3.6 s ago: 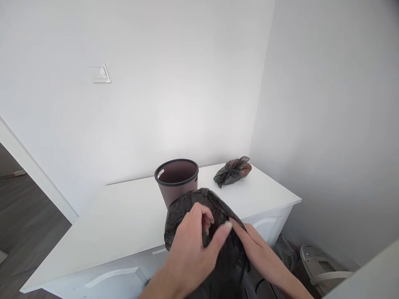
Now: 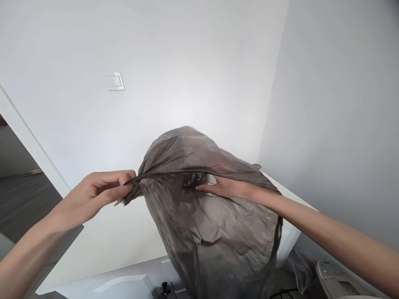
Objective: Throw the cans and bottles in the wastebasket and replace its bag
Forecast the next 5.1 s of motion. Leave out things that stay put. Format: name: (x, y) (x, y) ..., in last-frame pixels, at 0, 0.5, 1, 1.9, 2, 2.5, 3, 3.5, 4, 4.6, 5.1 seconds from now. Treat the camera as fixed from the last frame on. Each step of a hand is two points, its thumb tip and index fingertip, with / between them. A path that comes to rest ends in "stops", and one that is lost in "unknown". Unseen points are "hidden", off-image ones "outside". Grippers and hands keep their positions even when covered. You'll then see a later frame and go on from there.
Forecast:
brown wastebasket: (184, 197) (184, 197) (184, 197) (184, 197) (184, 197) (184, 197) (190, 201) (281, 198) (281, 186) stops
black bin liner: (209, 208) (193, 198) (177, 195) (185, 188) (184, 188) (183, 195) (187, 202) (279, 198) (280, 185) (283, 187) (283, 187)
left hand: (133, 186)/(113, 204) (136, 170)/(124, 185) (127, 174)/(124, 174) (161, 178)/(173, 182) (161, 190)/(166, 188) (156, 233)/(156, 212) (140, 247)/(140, 231) (139, 246)/(141, 229) (141, 245)/(141, 229) (149, 228)/(146, 217) (149, 224)/(146, 214)

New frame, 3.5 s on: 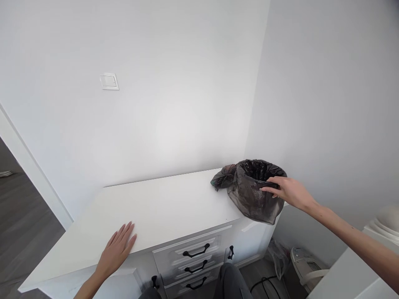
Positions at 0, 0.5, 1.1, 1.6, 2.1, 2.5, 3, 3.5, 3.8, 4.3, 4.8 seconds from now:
brown wastebasket: (259, 190) (260, 181) stops
black bin liner: (257, 190) (259, 181) stops
crumpled dark translucent trash bag: (224, 177) (224, 177) (224, 177) (224, 177) (224, 177) (224, 177) (223, 178) (199, 195) (191, 203) (193, 208) (195, 208)
left hand: (134, 240)/(135, 224) (136, 239)/(136, 224) (143, 223)/(139, 214) (143, 220)/(140, 212) (143, 220)/(139, 212) (143, 220)/(140, 212) (142, 220)/(140, 212) (142, 221)/(141, 213) (164, 217)/(166, 208) (184, 220)/(183, 218) (180, 206)/(179, 209)
right hand: (262, 188)/(265, 186) (257, 177)/(263, 173) (215, 199)/(216, 202) (216, 200)/(217, 202) (217, 200)/(217, 202) (217, 200)/(217, 202) (222, 186)/(224, 178) (196, 209)/(195, 200) (194, 218)/(188, 212) (192, 224)/(187, 216) (196, 223)/(195, 216)

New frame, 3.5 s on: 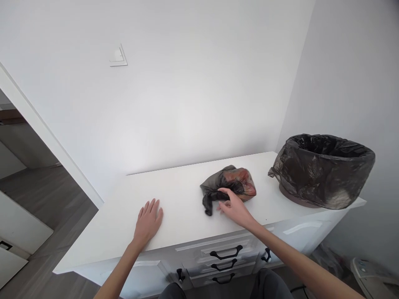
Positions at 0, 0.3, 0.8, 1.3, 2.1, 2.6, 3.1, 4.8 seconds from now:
crumpled dark translucent trash bag: (228, 186) (221, 198) (224, 205) (230, 207) (229, 212) (232, 223) (219, 236) (214, 207)
clear bottle with teal cap: hidden hidden hidden hidden hidden (209, 216) (207, 228) (140, 181)
left hand: (161, 210)/(160, 202) (184, 210)/(186, 199) (209, 215)/(208, 212) (204, 198)/(203, 202) (175, 186)/(173, 178) (198, 238)/(200, 243) (212, 233)/(209, 224) (143, 166)/(124, 161)
right hand: (223, 201)/(221, 191) (223, 214)/(214, 206) (219, 221)/(214, 211) (226, 221)/(224, 213) (250, 238)/(245, 234) (252, 276)/(236, 281) (231, 244)/(217, 239) (226, 205)/(222, 188)

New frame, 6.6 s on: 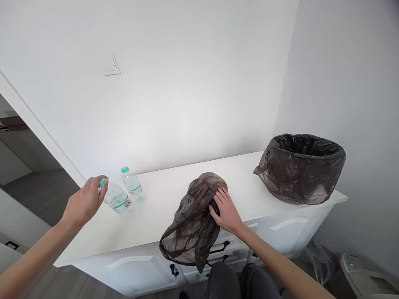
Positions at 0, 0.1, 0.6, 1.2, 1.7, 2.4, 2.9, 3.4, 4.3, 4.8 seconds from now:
crumpled dark translucent trash bag: (195, 219) (194, 220) (194, 221) (199, 221) (204, 207) (200, 214) (200, 223) (201, 222) (207, 217) (211, 210)
orange soda can: (204, 203) (204, 203) (204, 203) (204, 203) (208, 198) (127, 224) (113, 223) (116, 216) stops
left hand: (107, 182)/(105, 179) (113, 182)/(111, 179) (116, 181)/(107, 171) (191, 237)/(199, 231) (210, 201)/(204, 195) (123, 221)/(118, 212) (119, 217)/(100, 210) (113, 214)/(93, 203) (207, 216)/(211, 212) (221, 198)/(213, 185)
right hand: (211, 207)/(208, 198) (211, 206)/(208, 197) (211, 206)/(208, 198) (219, 200)/(206, 188) (230, 191)/(225, 181) (222, 195)/(220, 194) (220, 198)/(218, 197) (222, 197)/(221, 198) (220, 200)/(220, 189) (225, 202)/(223, 181)

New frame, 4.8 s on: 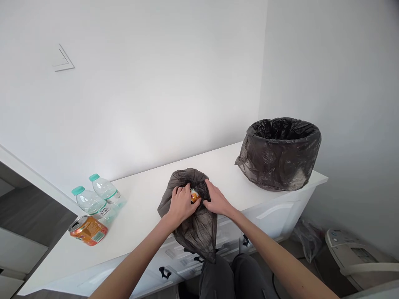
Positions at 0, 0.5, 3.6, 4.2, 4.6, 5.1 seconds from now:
crumpled dark translucent trash bag: (191, 213) (194, 213) (156, 249) (152, 242) (160, 240) (181, 219)
orange soda can: (195, 196) (150, 197) (108, 211) stops
left hand: (200, 199)/(192, 185) (150, 209)/(141, 188) (119, 211)/(124, 211) (132, 213)/(143, 199) (145, 228)/(148, 214) (162, 227)/(168, 212)
right hand: (206, 201)/(203, 180) (208, 199)/(204, 181) outside (160, 237)/(162, 221) (174, 217)/(177, 202) (201, 197)/(206, 186)

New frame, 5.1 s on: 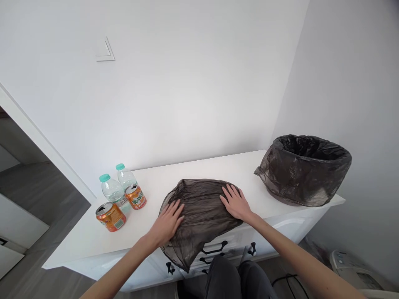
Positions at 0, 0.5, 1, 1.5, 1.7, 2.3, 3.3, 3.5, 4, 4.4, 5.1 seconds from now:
crumpled dark translucent trash bag: (199, 216) (205, 213) (197, 205) (200, 209) (197, 216) (184, 221) (189, 216) (188, 215) (187, 211) (202, 192) (238, 170)
left hand: (184, 221)/(188, 207) (166, 231)/(177, 227) (181, 197)/(185, 186) (192, 211)/(197, 200) (195, 233)/(206, 221) (176, 252)/(178, 232) (182, 227)/(186, 211) (179, 226)/(184, 210) (163, 220)/(163, 207) (162, 218)/(162, 207) (165, 216)/(165, 204)
right hand: (221, 197)/(223, 188) (241, 228)/(232, 212) (228, 195)/(226, 193) (229, 216)/(230, 213) (210, 219)/(210, 202) (178, 201)/(185, 193) (187, 220)/(182, 208) (187, 219)/(184, 206) (178, 242)/(176, 223) (195, 209)/(196, 197) (233, 179)/(236, 171)

